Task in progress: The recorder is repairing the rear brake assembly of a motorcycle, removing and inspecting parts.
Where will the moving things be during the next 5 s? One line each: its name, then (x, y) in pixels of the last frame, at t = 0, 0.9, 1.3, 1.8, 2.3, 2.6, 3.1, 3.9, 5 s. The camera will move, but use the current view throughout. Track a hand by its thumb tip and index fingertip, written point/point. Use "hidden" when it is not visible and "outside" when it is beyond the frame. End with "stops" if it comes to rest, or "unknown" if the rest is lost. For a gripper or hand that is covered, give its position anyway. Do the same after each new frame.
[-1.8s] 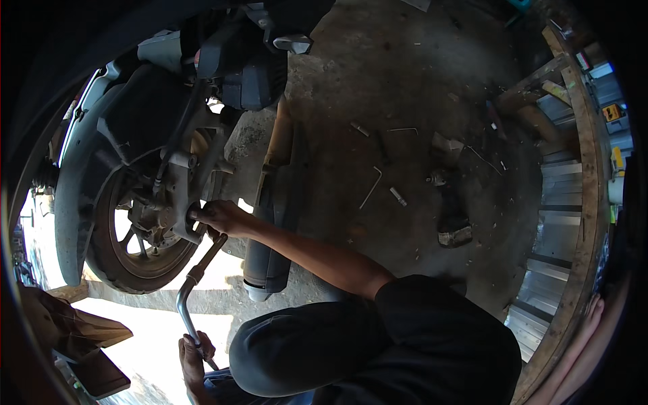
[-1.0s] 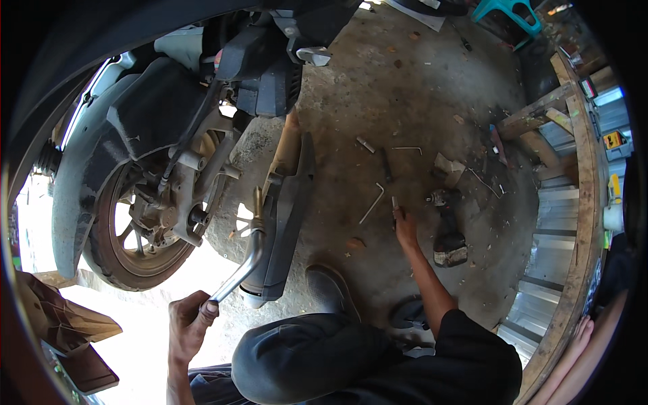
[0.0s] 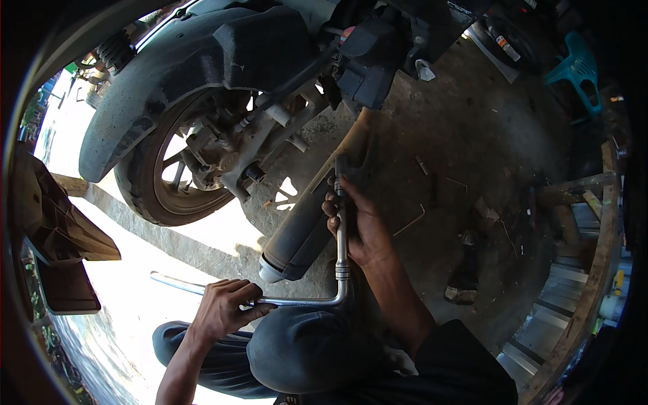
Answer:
L-shaped socket wrench handle: (302, 302) (304, 299) (326, 297) (342, 301) (325, 278) (354, 247) (381, 194) (394, 187) (380, 186)
long chrome pipe: (197, 290) (198, 282) (200, 290) (211, 296) (226, 299) (265, 288) (316, 263) (303, 300) (308, 264)
socket extension bar: (341, 241) (345, 243) (346, 244) (365, 256) (356, 207) (369, 167) (378, 132) (379, 130) (366, 130)
deep chrome socket: (341, 170) (336, 169) (339, 182) (365, 202) (338, 158) (342, 134) (347, 113) (349, 112) (340, 113)
left hand: (273, 311)/(257, 302) (273, 307)/(263, 296) (276, 308)/(264, 300) (291, 312)/(281, 302) (303, 294)/(297, 284) (348, 270)/(334, 257) (366, 228)/(362, 214) (387, 217)/(376, 208) (321, 281)/(308, 257)
right hand: (348, 180)/(335, 186) (347, 181)/(329, 201) (353, 196)/(336, 218) (372, 218)/(352, 234) (373, 238)/(350, 232) (387, 191)/(377, 194) (400, 135)/(388, 138) (402, 133)/(391, 136) (392, 135)/(385, 136)

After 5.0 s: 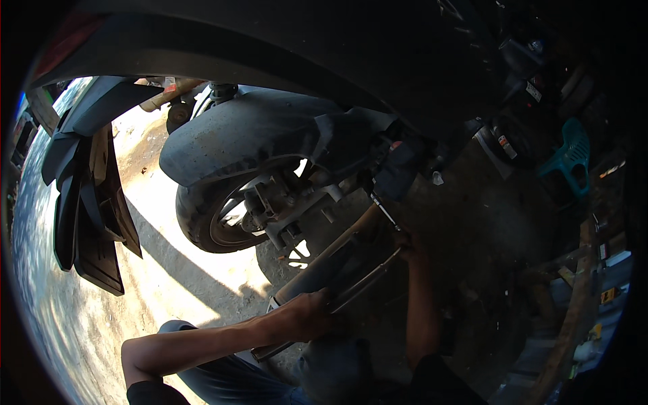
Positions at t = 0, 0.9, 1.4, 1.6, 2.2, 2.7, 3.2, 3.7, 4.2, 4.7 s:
L-shaped socket wrench handle: (390, 260) (394, 261) (390, 257) (377, 259) (386, 262) (391, 260) (378, 271) (378, 266) stops
long chrome pipe: (329, 308) (335, 309) (336, 304) (323, 307) (329, 311) (334, 304) (316, 310) (333, 293) (299, 318) (315, 305)
left hand: (340, 322)/(328, 304) (303, 340)/(297, 330) (296, 344)/(286, 333) (283, 347)/(278, 335) (294, 343)/(288, 336) (296, 338)/(291, 325) (289, 334)/(288, 322) (290, 329)/(292, 314) (288, 332)/(281, 333) (287, 329)/(281, 328)
right hand: (403, 221)/(396, 221) (403, 223)/(401, 226) (394, 216)/(390, 224) (384, 215)/(384, 227) (389, 226)/(387, 237) (395, 219)/(393, 230) (392, 231)/(395, 230) (395, 223)/(398, 222) (392, 219)/(387, 229) (395, 219)/(391, 228)

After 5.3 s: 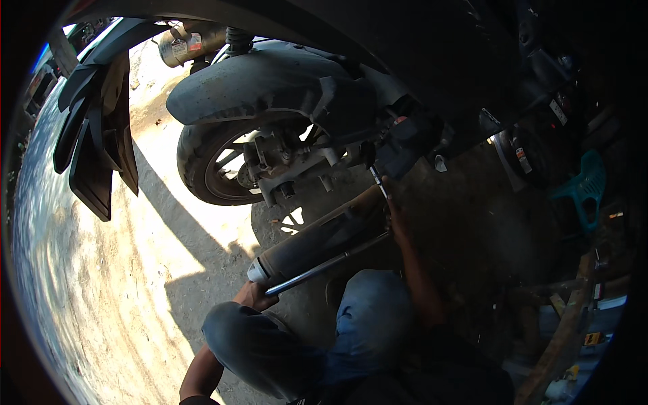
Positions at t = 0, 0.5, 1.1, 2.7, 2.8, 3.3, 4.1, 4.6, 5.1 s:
L-shaped socket wrench handle: (369, 245) (370, 242) (375, 278) (387, 247) (387, 248) (394, 250) (400, 244) (380, 237) (381, 246)
long chrome pipe: (302, 276) (304, 278) (285, 290) (295, 292) (295, 293) (300, 298) (295, 300) (240, 282) (277, 289)
socket extension bar: (383, 189) (382, 189) (409, 224) (403, 180) (403, 180) (408, 182) (410, 173) (395, 167) (401, 172)
deep chrome socket: (375, 173) (372, 171) (405, 194) (384, 144) (382, 144) (388, 147) (391, 147) (381, 142) (387, 147)
left hand: (274, 298)/(271, 295) (281, 304)/(277, 296) (241, 300)/(236, 294) (370, 153)/(374, 156) (370, 151)/(372, 155) (370, 142)/(367, 146) (322, 255)/(315, 254) (250, 300)/(218, 296) (270, 306)/(260, 299)
right hand: (389, 197)/(385, 213) (390, 196)/(387, 213) (415, 235)/(408, 253) (414, 191)/(407, 199) (414, 192)/(407, 200) (418, 195)/(411, 202) (423, 183)/(419, 191) stops

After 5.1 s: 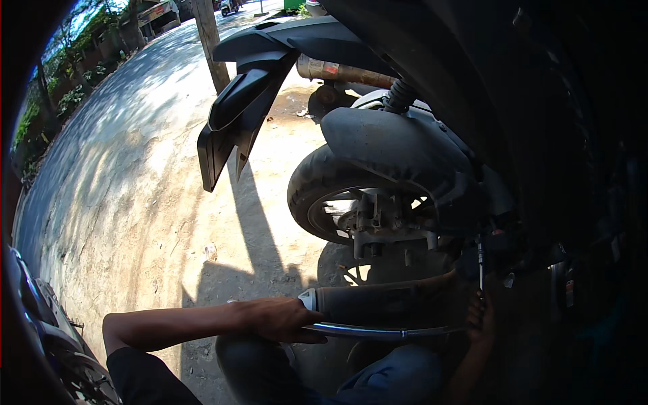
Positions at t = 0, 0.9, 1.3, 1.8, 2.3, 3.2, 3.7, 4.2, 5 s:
L-shaped socket wrench handle: (435, 331) (429, 325) (432, 331) (432, 332) (432, 327) (426, 327) (429, 327) (425, 324) (417, 325)
long chrome pipe: (334, 329) (318, 326) (316, 331) (317, 336) (321, 322) (323, 323) (327, 323) (324, 322) (318, 324)
left hand: (322, 341)/(311, 330) (278, 333)/(271, 322) (271, 334)/(266, 327) (274, 333)/(268, 325) (275, 329)/(270, 322) (288, 326)/(286, 319) (301, 326)/(298, 320) (296, 328)/(294, 325) (304, 335)/(298, 331)

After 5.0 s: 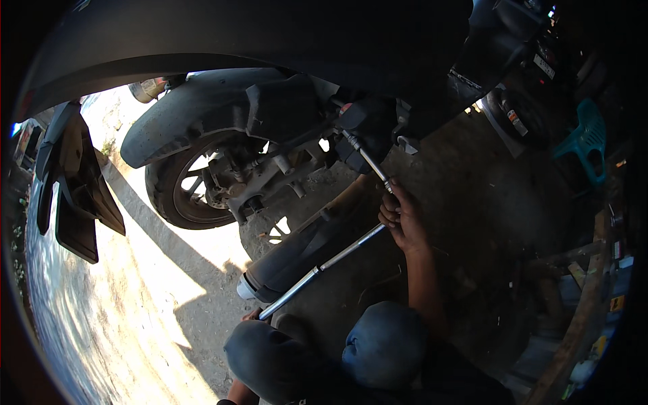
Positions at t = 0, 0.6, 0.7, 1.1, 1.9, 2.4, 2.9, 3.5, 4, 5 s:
L-shaped socket wrench handle: (354, 246) (344, 245) (350, 246) (350, 260) (380, 294) (447, 320) (400, 301) stops
long chrome pipe: (286, 297) (326, 310) (343, 302) (358, 299) (319, 277) stops
socket extension bar: (374, 166) (374, 171) (379, 167) (377, 183) (355, 292) (301, 268) (294, 281) (330, 260) (294, 269) (389, 194)
deep chrome socket: (351, 140) (350, 141) (357, 138) (351, 145) (302, 273) (289, 258) (277, 243) hidden hidden (356, 155)
cordless impact wrench: hidden hidden hidden hidden (441, 313) (441, 313) (435, 322) (449, 311) (393, 290) (429, 268)
left hand: (276, 316)/(270, 316) (296, 321)/(295, 316) (306, 317)/(306, 312) (324, 314)/(326, 302) (360, 303)/(357, 286) (319, 283)/(299, 268) (312, 289)/(300, 282) (340, 268)/(335, 262) (312, 275)/(301, 266) (407, 246)/(419, 223)
right hand: (395, 182)/(386, 191) (399, 200)/(392, 214) (398, 197)/(393, 215) (401, 205)/(397, 229) (372, 302)/(367, 303) (449, 293)/(445, 305) (438, 299)/(455, 298) (439, 310)/(438, 310) (366, 305)/(363, 284) (396, 280)/(387, 268)

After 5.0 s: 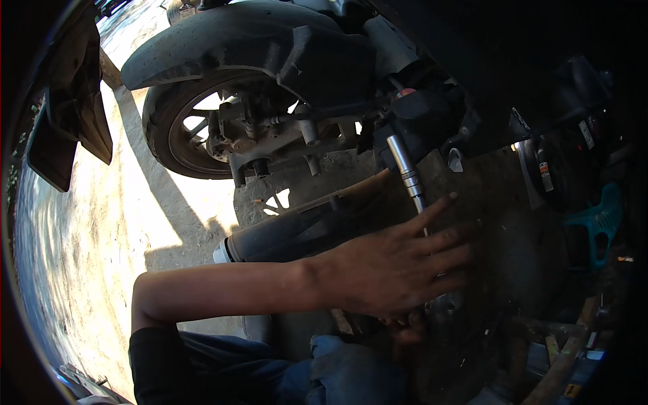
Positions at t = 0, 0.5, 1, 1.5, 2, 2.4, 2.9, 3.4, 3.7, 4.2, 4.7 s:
socket extension bar: (421, 210) (424, 204) (419, 174) (419, 177) (422, 179) (423, 182) (423, 184) (423, 192) (417, 201) (404, 260) (406, 224)
deep chrome socket: (397, 152) (401, 143) (397, 125) (398, 127) (398, 126) (399, 127) (404, 140) (407, 140) (399, 134) (384, 212) (393, 186)
cordless impact wrench: (437, 309) (437, 288) (429, 254) (425, 258) (433, 260) (437, 264) (435, 264) (431, 278) (422, 288) (421, 324) (415, 290)
metal bolt: hidden (390, 118) (390, 118) (386, 111) (387, 111) (388, 109) (389, 112) (391, 115) (384, 113) (370, 184) hidden
left hand: (424, 278)/(448, 258) (371, 130)/(374, 138) (344, 130)/(336, 145) (349, 134)/(338, 148) (358, 146)/(365, 137) (383, 125)/(392, 128) (394, 119)/(402, 129) (399, 133)/(393, 135) (389, 137)/(387, 141) (374, 187)/(374, 191) (365, 160)/(371, 165)
right hand: (393, 304)/(388, 287) (414, 287)/(402, 279) (421, 251)/(408, 257) (411, 253)/(401, 260) (419, 255)/(408, 262) (421, 259)/(408, 262) (420, 260)/(408, 262) (413, 273)/(399, 269) (395, 281)/(383, 276) (402, 318)/(390, 314) (412, 281)/(397, 286)

